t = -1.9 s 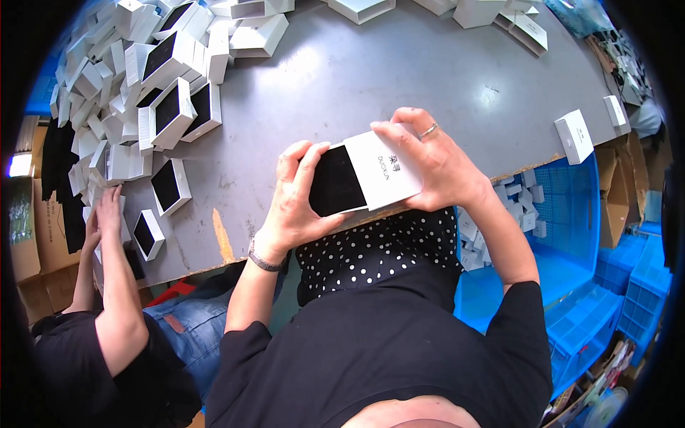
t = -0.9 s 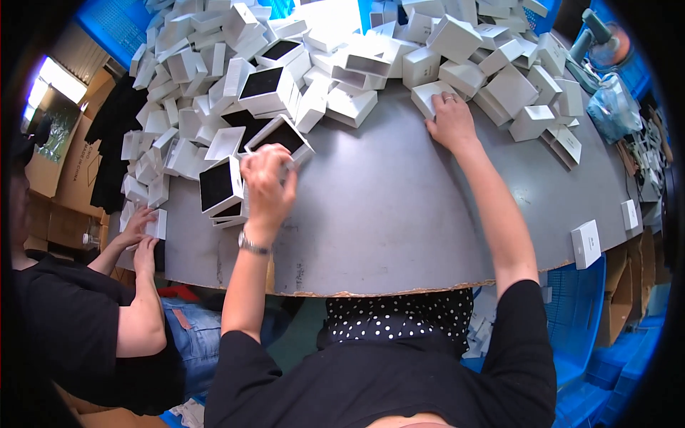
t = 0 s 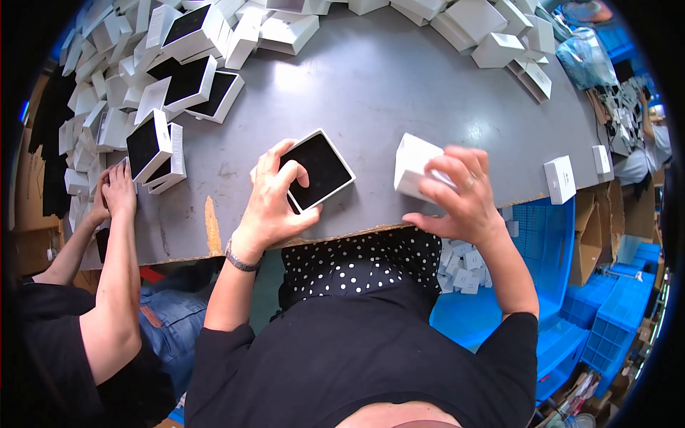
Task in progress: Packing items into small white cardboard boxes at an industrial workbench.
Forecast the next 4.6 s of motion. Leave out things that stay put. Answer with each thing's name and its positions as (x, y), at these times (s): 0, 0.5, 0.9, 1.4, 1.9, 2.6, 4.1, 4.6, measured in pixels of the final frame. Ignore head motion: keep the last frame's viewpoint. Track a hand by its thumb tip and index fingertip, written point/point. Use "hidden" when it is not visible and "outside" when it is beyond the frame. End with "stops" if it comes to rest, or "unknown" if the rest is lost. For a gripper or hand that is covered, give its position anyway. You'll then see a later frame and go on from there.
white box tray with black insert: (317, 170) (348, 149) (348, 174) (356, 180) hidden hidden hidden hidden
white printed box sleeve: (424, 169) (406, 161) (402, 173) (404, 182) (370, 189) (548, 170) stops
white box tray with black insert: (190, 83) (190, 83) (190, 83) (190, 83) (190, 83) (198, 69) (365, 182) hidden
white printed box sleeve: (498, 50) (498, 50) (498, 50) (498, 50) (498, 50) (513, 58) (417, 183) (428, 163)
left hand: (312, 207)/(298, 186) (341, 185)/(333, 156) (334, 209)/(342, 170) (339, 155)/(318, 101) (334, 126)/(339, 88) (242, 118)/(221, 91) (355, 216)/(350, 172) (316, 137)/(290, 87)
right hand: (415, 208)/(419, 183) (408, 193)/(409, 159) (408, 204)/(401, 169) (413, 208)/(400, 175) (390, 217)/(375, 183) (492, 58)/(522, 36) (404, 214)/(404, 187) (435, 200)/(430, 161)

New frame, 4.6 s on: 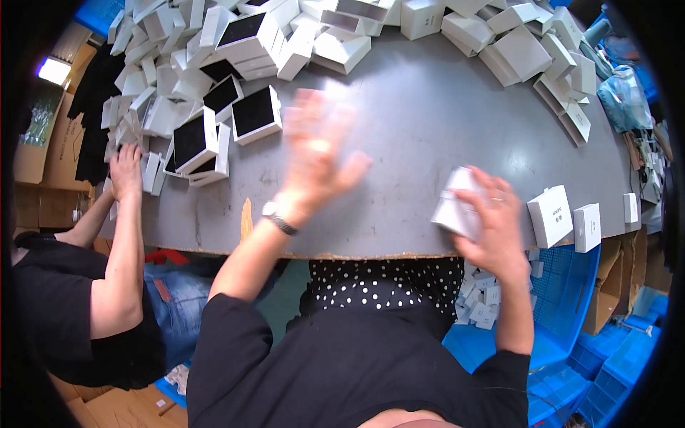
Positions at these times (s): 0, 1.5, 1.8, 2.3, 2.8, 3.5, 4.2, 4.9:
white box tray with black insert: (257, 114) (371, 192) (380, 205) hidden hidden hidden hidden hidden
white printed box sleeve: (341, 51) (433, 195) (432, 212) (406, 205) hidden hidden hidden hidden
white box tray with black insert: (195, 139) (195, 139) (195, 139) (195, 139) (237, 143) (337, 192) (368, 175) (369, 193)
white box tray with black insert: (296, 51) (296, 51) (296, 51) (296, 51) (296, 51) (468, 142) (460, 188) (322, 85)
left hand: (358, 159)/(339, 108) (355, 220)/(358, 198) (359, 229)/(379, 200) (376, 195)/(358, 131) (251, 167)/(216, 123) (340, 227)/(346, 172) (359, 205)/(347, 141) (359, 223)/(351, 159)
right hand: (463, 236)/(463, 198) (425, 227)/(421, 205) (423, 235)/(413, 215) (418, 234)/(403, 202) (408, 142)/(411, 110) (476, 145)/(478, 135) (455, 215)/(444, 171) (516, 82)/(533, 60)

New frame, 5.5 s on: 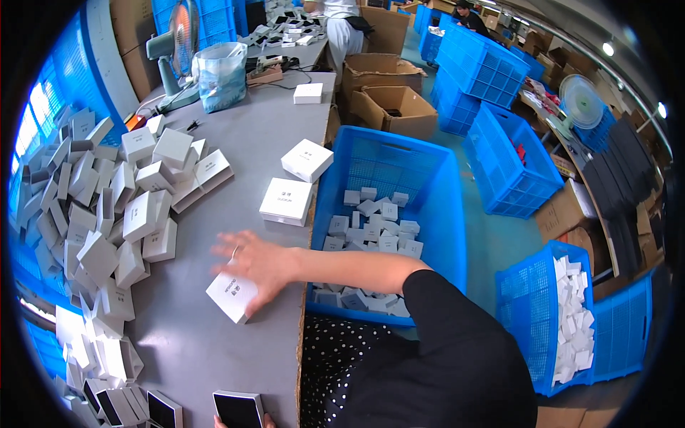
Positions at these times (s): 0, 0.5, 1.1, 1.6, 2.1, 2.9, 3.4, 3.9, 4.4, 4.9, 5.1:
white box tray with black insert: (239, 411) (237, 406) (239, 406) (241, 395) (257, 399) (259, 393) (261, 395) (254, 394) hidden hidden hidden
white printed box sleeve: (234, 293) (256, 324) (257, 330) (265, 361) (266, 370) (275, 363) (271, 364) (268, 364) (267, 380) (319, 191) hidden
white box tray with black insert: (164, 411) (164, 411) (164, 411) (164, 411) (164, 411) (164, 411) (164, 411) (164, 411) (164, 411) (182, 405) (211, 389)
left hand: (267, 416)/(215, 415) (267, 418)/(210, 406) (267, 415)/(211, 406) (271, 397)/(223, 380) (282, 404)/(232, 383) (286, 404)/(233, 376) (289, 400)/(232, 373) (276, 392)/(227, 369) (245, 391)/(200, 385) (208, 409)/(177, 408) (239, 395)/(203, 394)
right hand: (247, 297)/(224, 265) (281, 356)/(240, 344) (282, 358)/(241, 355) (298, 369)/(252, 370) (297, 377)/(256, 380) (302, 371)/(260, 372) (299, 366)/(257, 375) (295, 367)/(253, 373) (297, 378)/(253, 382) (322, 204)/(323, 171) (264, 246)/(249, 226)

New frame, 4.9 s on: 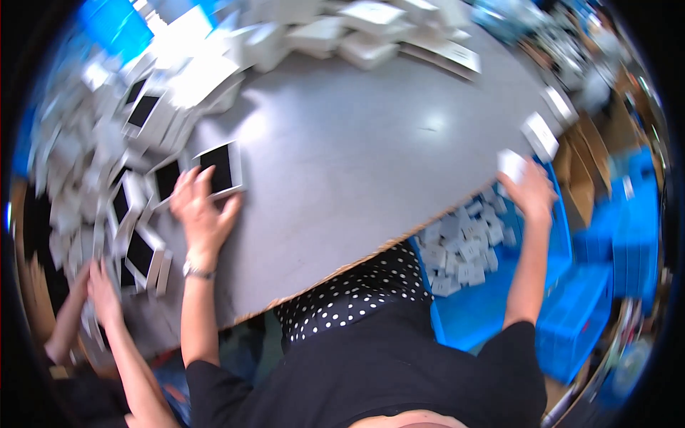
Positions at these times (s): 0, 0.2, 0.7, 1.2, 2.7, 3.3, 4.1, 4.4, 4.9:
white box tray with black insert: (219, 169) (271, 185) (293, 219) (285, 210) hidden hidden hidden hidden hidden
white printed box sleeve: (367, 50) (367, 50) (360, 50) (355, 154) (434, 234) hidden hidden hidden hidden
white box tray with black insert: (166, 180) (166, 180) (166, 180) (166, 180) (188, 179) (215, 215) (265, 236) (263, 238) hidden
white printed box sleeve: hidden hidden hidden hidden hidden (296, 152) (322, 213) (316, 213) (361, 192)
left hand: (235, 194)/(211, 167) (283, 213)/(257, 181) (303, 247)/(279, 218) (295, 242)/(259, 192) (220, 204)/(207, 181) (253, 241)/(231, 216) (287, 259)/(262, 200) (293, 255)/(255, 199) (229, 247)/(185, 223)
right hand: (504, 177)/(527, 160) (450, 148)/(456, 123) (347, 89)/(358, 54) (382, 183)/(343, 140) (292, 135)/(259, 104) (307, 167)/(295, 145) (333, 235)/(294, 187) (325, 242)/(290, 190) (358, 223)/(343, 178)

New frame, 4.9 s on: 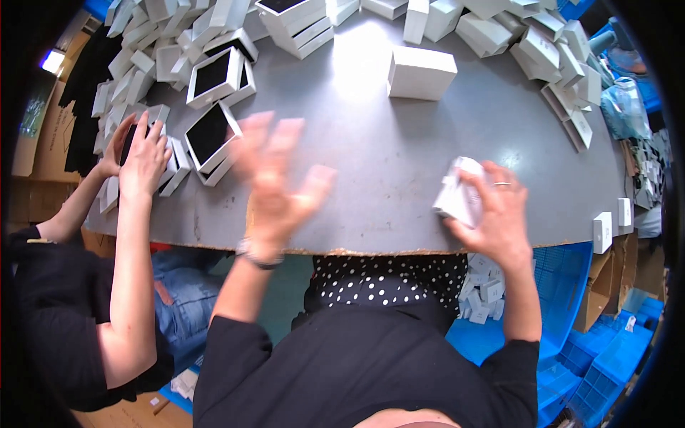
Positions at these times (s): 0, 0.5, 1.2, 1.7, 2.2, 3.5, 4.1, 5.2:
white printed box sleeve: (460, 193) (564, 223) (564, 223) (564, 223) (564, 223) hidden hidden hidden
white box tray with black insert: (213, 136) (302, 163) (364, 178) (376, 193) hidden hidden hidden hidden
white printed box sleeve: (422, 73) (424, 131) (411, 197) (424, 201) (400, 192) hidden hidden hidden
white box tray with black insert: (218, 167) (218, 167) (218, 167) (218, 167) (218, 167) (452, 149) (428, 188) hidden
white printed box sleeve: hidden hidden hidden hidden hidden (515, 170) (450, 201) (496, 217)
left hand: (321, 174)/(292, 125) (308, 195)/(289, 144) (368, 221)/(344, 161) (373, 225)/(380, 154) (403, 212)/(385, 131) (393, 191)/(421, 144) (381, 224)/(390, 183) (301, 138)/(263, 87)
right hand: (454, 219)/(465, 173) (428, 163)/(422, 135) (417, 230)/(417, 200) (427, 231)/(426, 204) (400, 223)/(393, 187) (519, 200)/(527, 173) (447, 229)/(460, 199) (488, 238)/(504, 201)

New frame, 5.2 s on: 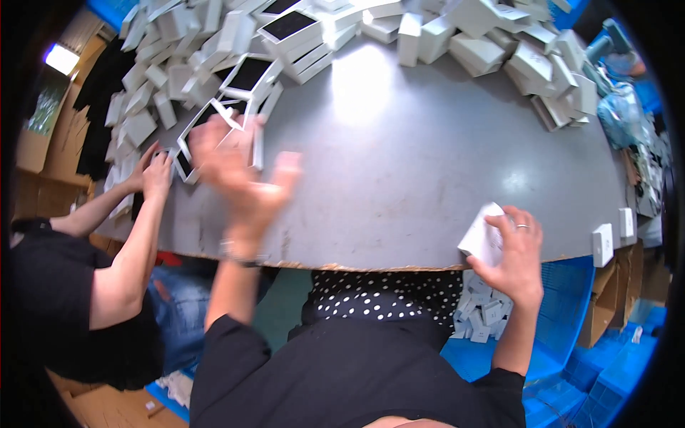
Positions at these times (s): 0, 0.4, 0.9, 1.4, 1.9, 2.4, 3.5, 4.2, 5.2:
white box tray with black insert: (207, 131) (309, 168) (339, 177) (362, 199) (377, 202) (380, 211) hidden hidden hidden
white printed box sleeve: hidden (437, 48) (455, 138) (485, 170) (428, 204) (424, 213) (407, 218) hidden hidden
white box tray with black insert: hidden (227, 128) (227, 128) (227, 128) (227, 128) (227, 128) (227, 128) (320, 193) (376, 218)
white printed box sleeve: (409, 40) (409, 40) (409, 40) (409, 40) (409, 40) (409, 40) (409, 40) (377, 132) (422, 226)
left hand: (293, 164)/(258, 118) (313, 199)/(304, 157) (332, 232)/(343, 189) (348, 240)/(346, 206) (376, 230)/(367, 199) (376, 243)/(369, 202) (369, 187)/(348, 137) (320, 224)/(314, 173) (358, 237)/(382, 186)
right hand: (476, 256)/(492, 220) (441, 49)/(423, 23) (470, 187)/(470, 143) (494, 157)/(500, 144) (419, 234)/(426, 173) (419, 239)/(411, 183) (413, 245)/(409, 190) (397, 158)/(379, 122) (426, 245)/(419, 223)

